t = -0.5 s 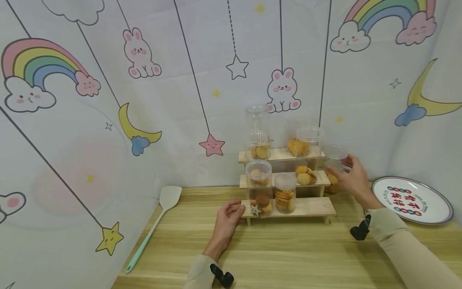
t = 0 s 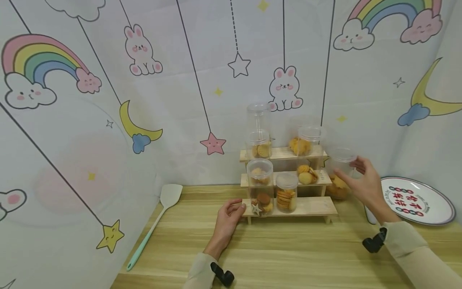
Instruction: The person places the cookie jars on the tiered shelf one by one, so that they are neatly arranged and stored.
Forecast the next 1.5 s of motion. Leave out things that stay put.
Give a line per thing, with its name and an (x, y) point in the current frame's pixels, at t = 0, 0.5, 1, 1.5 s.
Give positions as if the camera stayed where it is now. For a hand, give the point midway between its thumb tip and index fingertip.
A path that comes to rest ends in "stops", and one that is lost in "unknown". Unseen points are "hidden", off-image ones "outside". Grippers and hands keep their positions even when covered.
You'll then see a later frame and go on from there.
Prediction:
tall clear cookie jar: (341, 174) (349, 174) (325, 184) (316, 185)
right hand: (339, 162) (346, 165) (324, 175) (314, 176)

